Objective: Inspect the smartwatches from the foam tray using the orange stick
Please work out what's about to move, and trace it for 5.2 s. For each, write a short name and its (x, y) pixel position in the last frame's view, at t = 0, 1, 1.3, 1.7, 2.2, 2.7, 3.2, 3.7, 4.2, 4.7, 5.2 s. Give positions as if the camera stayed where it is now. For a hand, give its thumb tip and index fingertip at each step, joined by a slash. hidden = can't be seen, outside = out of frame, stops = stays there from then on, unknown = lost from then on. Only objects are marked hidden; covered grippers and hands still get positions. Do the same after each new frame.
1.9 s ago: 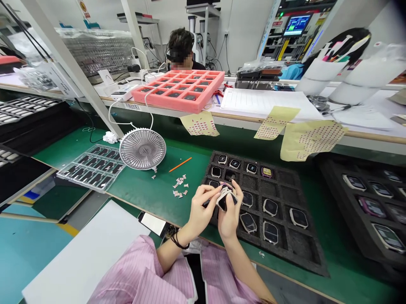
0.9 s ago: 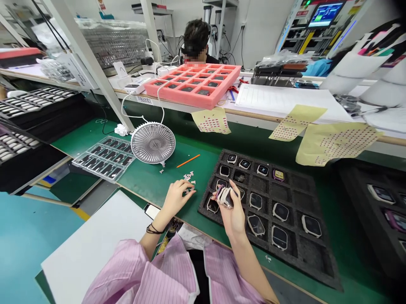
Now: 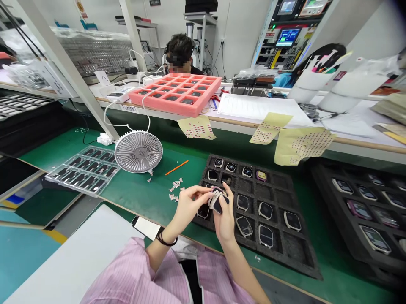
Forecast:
stack of silver and purple smartwatches: (218, 200) (225, 203) (239, 192) (237, 178) (237, 186) (242, 184) (245, 181) (244, 183) (244, 183) (244, 183) (256, 176)
left hand: (214, 194)/(213, 192) (223, 218)/(224, 193) (237, 202)/(250, 179) (240, 185)/(246, 169) (243, 199)/(245, 178) (241, 194)/(240, 177) (227, 172)/(232, 172) (227, 176)/(231, 172) stops

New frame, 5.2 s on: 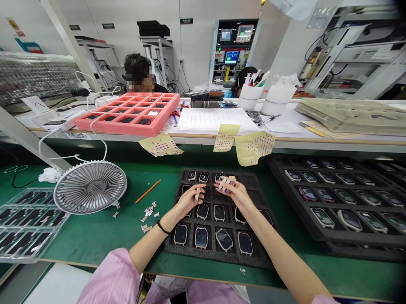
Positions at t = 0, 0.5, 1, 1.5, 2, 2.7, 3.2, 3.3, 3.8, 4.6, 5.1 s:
stack of silver and purple smartwatches: (226, 185) (255, 180) (249, 186) (243, 189) (249, 180) hidden hidden hidden hidden hidden hidden
stack of silver and black smartwatches: hidden hidden hidden hidden hidden hidden (201, 189) (197, 187) (187, 189) (188, 209) (203, 209)
left hand: (202, 192)/(206, 187) (228, 193)/(234, 191) (231, 196)/(233, 189) (247, 202)/(251, 185) (253, 184)/(251, 169) (209, 192)/(214, 186) (198, 196)/(207, 188) (196, 194)/(205, 184) (188, 196)/(193, 187) (185, 215)/(191, 209) (201, 216)/(211, 210)
right hand: (222, 184)/(222, 178) (249, 178)/(249, 171) (243, 186)/(243, 179) (248, 184)/(244, 179) (253, 184)/(250, 179) (243, 190)/(239, 182) (245, 189)/(243, 178) (245, 189)/(243, 177) (246, 190)/(245, 177) (246, 190)/(246, 178) (244, 197)/(238, 188)

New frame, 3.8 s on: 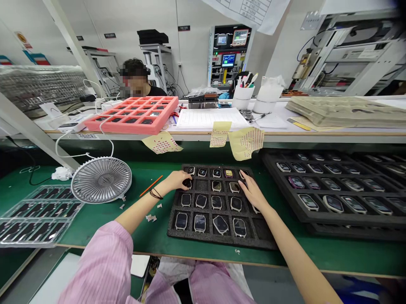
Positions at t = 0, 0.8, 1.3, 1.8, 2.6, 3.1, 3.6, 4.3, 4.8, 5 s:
orange stick: (151, 187) (151, 187) (151, 187) (151, 187) (151, 187) (151, 187) (151, 187) (151, 187) (154, 186) (161, 188)
stack of silver and black smartwatches: (187, 182) (187, 199) (202, 199) (196, 192) (201, 199) (200, 197) (204, 201) (194, 204) (205, 200) (206, 200)
left hand: (188, 189)/(192, 181) (185, 205)/(191, 199) (199, 205)/(208, 200) (197, 194)/(200, 185) (200, 192)/(203, 195) (205, 204)/(207, 191) (200, 205)/(209, 196) (195, 209)/(197, 194) (157, 185)/(156, 185) (163, 186)/(164, 188)
right hand: (241, 181)/(240, 171) (241, 182)/(241, 172) (237, 186)/(232, 179) (210, 203)/(205, 190) (199, 209)/(202, 195) (222, 208)/(221, 191) (222, 209)/(217, 199) (196, 197)/(195, 192) (209, 192)/(200, 189) (209, 191)/(201, 188)

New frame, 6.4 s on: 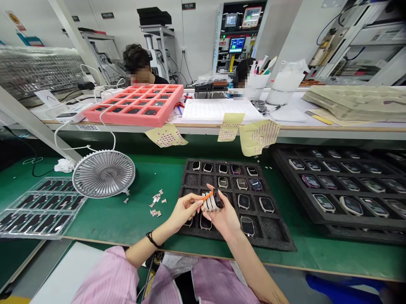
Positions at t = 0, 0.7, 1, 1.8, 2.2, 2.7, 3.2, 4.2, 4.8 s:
orange stick: (200, 201) (189, 182) (169, 174) (164, 178) stops
stack of silver and black smartwatches: (213, 201) (219, 196) (219, 193) (208, 200) (208, 213) (221, 201) (215, 202) stops
left hand: (204, 200)/(204, 200) (194, 181)/(193, 183) (173, 174)/(176, 173) (205, 207)/(212, 190) (214, 223)/(217, 200) (198, 189)/(197, 187) (188, 182)/(191, 174) (195, 182)/(195, 175) (194, 182)/(195, 175)
right hand: (215, 191)/(207, 183) (223, 187)/(218, 180) (212, 193)/(223, 176) (202, 202)/(212, 177) (205, 215)/(201, 205) (215, 201)/(213, 192) (207, 205)/(209, 196) stops

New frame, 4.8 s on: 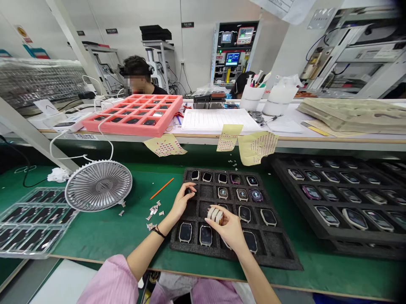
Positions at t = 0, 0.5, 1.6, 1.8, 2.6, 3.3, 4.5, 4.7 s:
stack of silver and black smartwatches: (216, 215) (217, 214) (207, 191) (204, 193) (206, 191) hidden hidden hidden
stack of silver smartwatches: hidden hidden hidden hidden hidden (224, 211) (248, 215) (252, 211)
left hand: (193, 194)/(194, 186) (193, 192)/(196, 185) (201, 198)/(206, 179) (206, 202)/(209, 184) (208, 222)/(208, 201) (225, 220)/(229, 213) (244, 217)/(257, 212) (253, 220)/(260, 211)
right hand: (207, 219)/(209, 208) (206, 220)/(208, 207) (202, 194)/(203, 189) (199, 191)/(197, 191) (207, 187)/(202, 183) (222, 247)/(212, 246) (253, 255)/(245, 254) (254, 256)/(246, 255)

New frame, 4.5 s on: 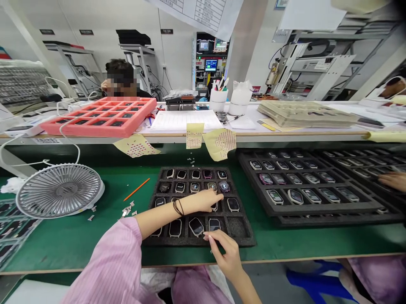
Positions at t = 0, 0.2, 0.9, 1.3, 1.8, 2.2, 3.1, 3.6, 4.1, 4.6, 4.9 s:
stack of silver smartwatches: (214, 205) (218, 202) (236, 204) (221, 229) (215, 225) (179, 221) (168, 214) (168, 211) (170, 212) (169, 215) (168, 218)
left hand: (210, 208)/(221, 202) (218, 209)/(224, 201) (235, 210)/(238, 203) (218, 233)/(220, 228) (214, 232)/(217, 220) (174, 225)/(184, 216) (131, 205)/(128, 207) (156, 201)/(161, 199) (160, 205)/(161, 203) (160, 206)/(165, 210) (157, 209)/(166, 205)
right hand: (211, 238)/(203, 238) (212, 239)/(204, 239) (216, 243)/(207, 239) (245, 233)/(237, 227) (229, 220)/(227, 211) (170, 220)/(173, 205) (171, 205)/(163, 200) (172, 206)/(171, 195) (169, 212)/(174, 198) (169, 217)/(173, 201) (169, 216)/(168, 204)

